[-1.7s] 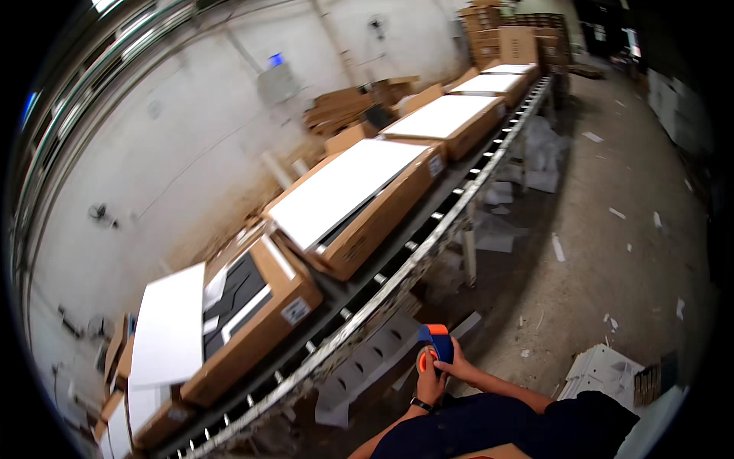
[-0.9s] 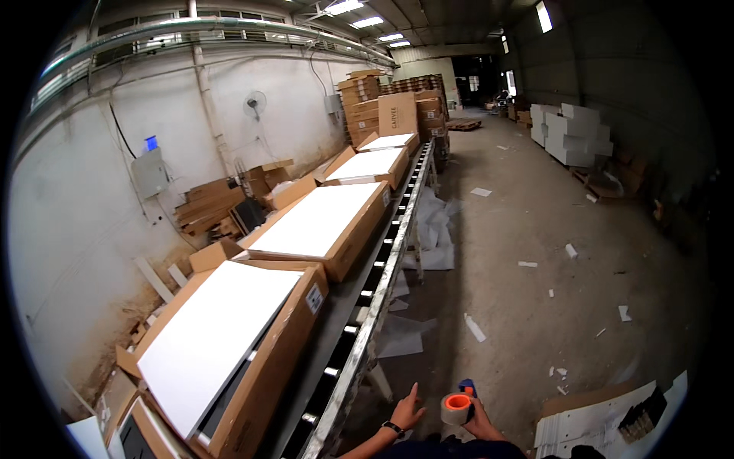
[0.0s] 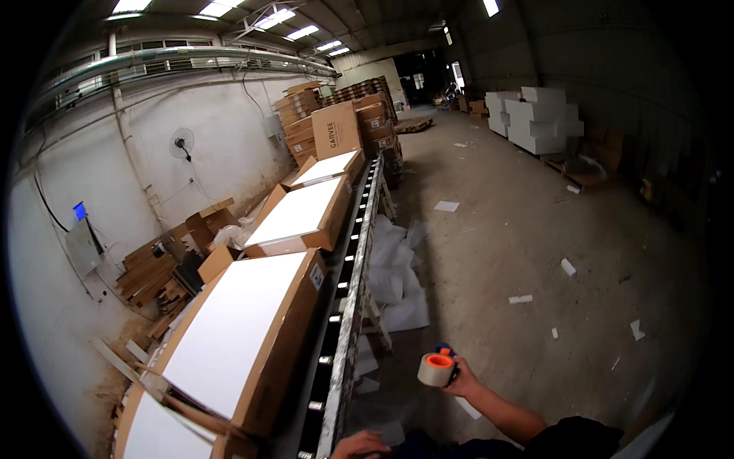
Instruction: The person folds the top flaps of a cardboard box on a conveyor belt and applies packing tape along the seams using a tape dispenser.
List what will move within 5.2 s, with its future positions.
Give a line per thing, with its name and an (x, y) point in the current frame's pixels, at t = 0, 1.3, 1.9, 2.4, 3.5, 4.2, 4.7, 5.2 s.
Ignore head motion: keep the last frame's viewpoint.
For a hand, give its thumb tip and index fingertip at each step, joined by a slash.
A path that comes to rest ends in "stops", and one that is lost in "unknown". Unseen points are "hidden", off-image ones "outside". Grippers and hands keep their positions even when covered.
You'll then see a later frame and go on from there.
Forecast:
blue and orange tape dispenser: (438, 366) (467, 214) (445, 183) (432, 167) hidden hidden (348, 155) (360, 150)
GARVEE cardboard box with hinged lid: (328, 171) (328, 171) (328, 171) (328, 171) (325, 198) (305, 196) (311, 189) (311, 189)
left hand: (381, 455)/(386, 449) (419, 170)/(426, 173) (404, 150)/(404, 151) (364, 165)/(365, 164) (275, 199)/(275, 204) (295, 205)/(295, 209) (310, 172)/(306, 176) (287, 163)/(280, 168)
right hand: (455, 355)/(440, 358) (469, 225)/(474, 216) (452, 210)/(459, 209) (434, 170)/(437, 167) unknown

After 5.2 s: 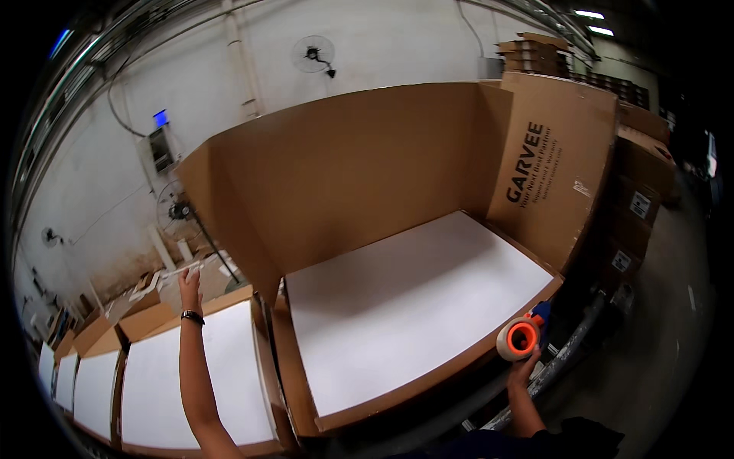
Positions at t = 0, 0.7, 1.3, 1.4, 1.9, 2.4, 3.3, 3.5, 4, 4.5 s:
blue and orange tape dispenser: (524, 334) (534, 251) (494, 269) (494, 269) (494, 269) (494, 269) (494, 269) (494, 269) (494, 269) hidden
GARVEE cardboard box with hinged lid: (401, 264) (394, 265) (418, 237) (419, 237) (420, 239) (412, 245) (422, 293) (422, 293) (419, 312) (406, 314)
left hand: (194, 271)/(188, 267) (223, 252)/(202, 256) (431, 299)/(425, 285) (431, 299)/(426, 286) (427, 297)/(424, 289) (428, 298)/(424, 290) (461, 300)/(473, 291) (400, 315)/(403, 300) (245, 334)/(229, 317) (346, 373)/(338, 364)
right hand: (541, 348)/(531, 337) (548, 257)/(536, 259) (492, 236)/(492, 230) (490, 223)/(492, 219) (477, 213)/(478, 213) (474, 222)/(475, 221) (592, 239)/(592, 229) (581, 232)/(585, 214) (500, 221)/(495, 205) (505, 326)/(501, 303)

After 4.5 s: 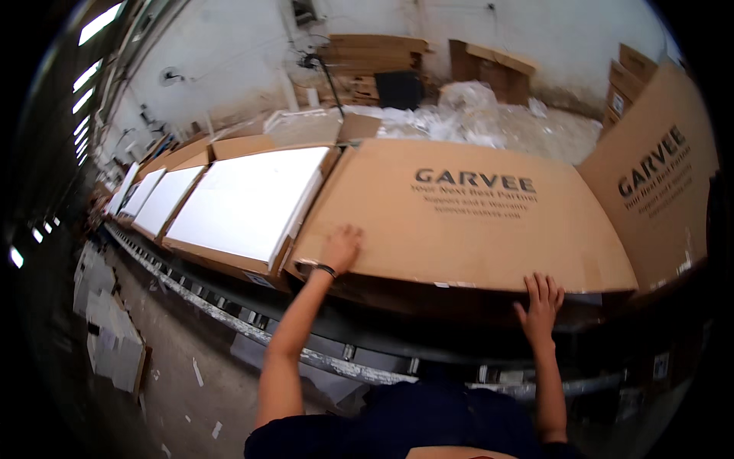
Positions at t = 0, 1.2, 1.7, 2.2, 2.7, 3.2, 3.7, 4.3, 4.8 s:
blue and orange tape dispenser: hidden (538, 292) (488, 354) stops
GARVEE cardboard box with hinged lid: (459, 229) (469, 233) (481, 239) (478, 239) (479, 233) (473, 232) (469, 239) (467, 240) (461, 240)
left hand: (359, 244)/(360, 232) (422, 202)/(434, 177) (424, 292)/(436, 253) (412, 268)/(428, 238) (422, 232)/(435, 199) (411, 310)/(423, 268) (411, 317)/(439, 295) (422, 316)/(440, 283) (427, 312)/(438, 277)
right hand: (518, 305)/(529, 278) (551, 293)/(553, 274) (490, 348)/(502, 336) (614, 303)/(624, 292) (637, 279)/(642, 269) (607, 322)/(614, 316) (573, 291)/(584, 278) (586, 292)/(581, 296) (495, 354)/(506, 346)

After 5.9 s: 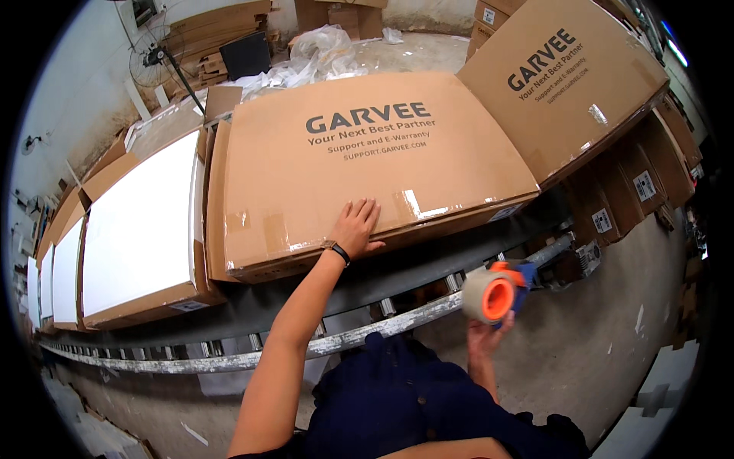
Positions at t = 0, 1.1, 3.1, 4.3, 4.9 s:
blue and orange tape dispenser: (498, 291) (442, 151) (527, 237) (519, 236) (507, 251)
GARVEE cardboard box with hinged lid: (369, 174) (362, 173) (391, 170) (418, 159) (420, 157)
left hand: (382, 243)/(377, 206) (385, 241)/(387, 210) (469, 222)/(467, 188) (476, 218)/(473, 188) (485, 219)/(482, 184)
right hand: (512, 314)/(496, 298) (450, 173)/(466, 144) (539, 251)/(537, 235) (517, 250)/(518, 231) (508, 253)/(509, 241)

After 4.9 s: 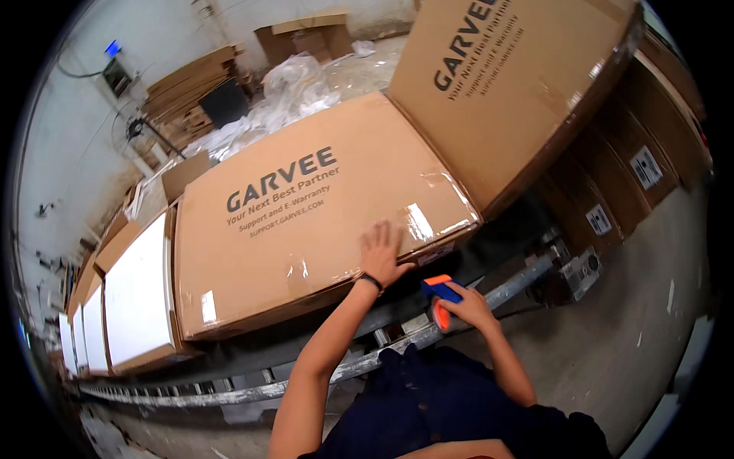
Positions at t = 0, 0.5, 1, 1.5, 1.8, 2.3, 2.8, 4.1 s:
blue and orange tape dispenser: (442, 298) (460, 309) (400, 360) (192, 299) (215, 304) (236, 364) (237, 337) (363, 397)
GARVEE cardboard box with hinged lid: (319, 216) (290, 226) (240, 241) (218, 259) (219, 266) (221, 269) (231, 271) (272, 244)
left hand: (411, 264)/(400, 226) (424, 268)/(423, 231) (219, 335)/(202, 303) (225, 334)/(207, 309) (226, 332)/(207, 308) (224, 328)/(204, 305) (234, 329)/(228, 308) (278, 317)/(271, 290)
right hand: (440, 303)/(449, 283) (466, 311)/(469, 295) (419, 366)/(409, 351) (188, 306)/(199, 285) (200, 300)/(218, 288) (229, 372)/(242, 352) (225, 349)/(240, 333) (373, 399)/(381, 385)

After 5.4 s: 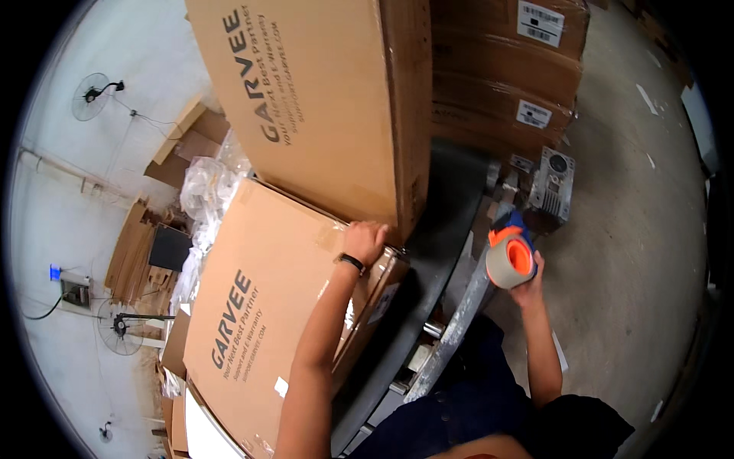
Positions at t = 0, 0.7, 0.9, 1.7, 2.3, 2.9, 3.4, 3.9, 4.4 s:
blue and orange tape dispenser: (510, 250) (411, 278) (415, 269) (422, 262) (427, 298) (455, 251) (426, 263) (425, 265) (429, 309)
GARVEE cardboard box with hinged lid: (281, 316) (301, 265) (303, 262) (301, 259) (307, 260) (309, 251) (301, 250) (298, 249) (308, 249)
left hand: (384, 227)/(376, 236) (369, 239)/(366, 253) stops
right hand: (536, 252)/(513, 248) (423, 273)/(415, 262) (425, 260)/(412, 253) (419, 244)/(406, 250) (435, 289)/(417, 283) (459, 248)/(445, 255) (435, 248)/(419, 249) (431, 251)/(417, 251) (440, 304)/(421, 293)

